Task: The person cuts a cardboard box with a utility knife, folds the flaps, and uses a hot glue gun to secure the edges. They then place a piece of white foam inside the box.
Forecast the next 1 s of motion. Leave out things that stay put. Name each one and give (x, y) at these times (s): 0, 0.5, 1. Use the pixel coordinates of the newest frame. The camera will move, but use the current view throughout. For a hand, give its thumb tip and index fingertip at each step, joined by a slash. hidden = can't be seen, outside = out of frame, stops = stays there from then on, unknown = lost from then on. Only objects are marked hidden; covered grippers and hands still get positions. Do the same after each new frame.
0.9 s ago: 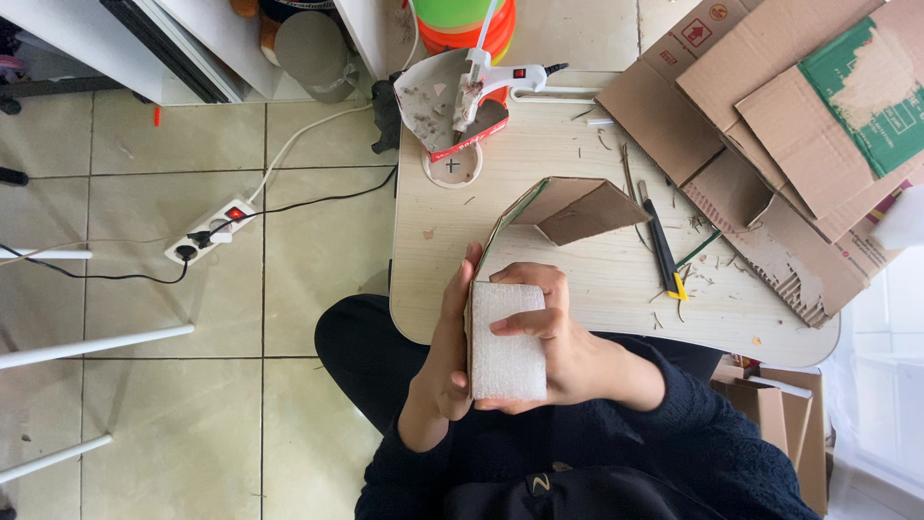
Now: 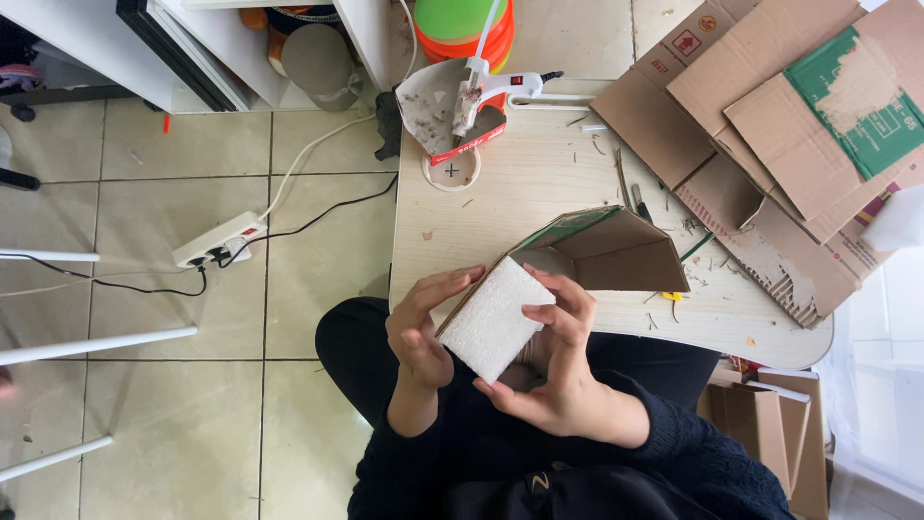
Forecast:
white foam block: (497, 319) (477, 298) (474, 294)
folded cardboard strip with green print: (585, 250) (580, 254) (570, 282)
left hand: (404, 337)/(466, 290) (488, 351)/(446, 271) (477, 346)/(447, 266)
right hand: (482, 389)/(532, 320) (495, 399)/(540, 334) (551, 361)/(513, 234)

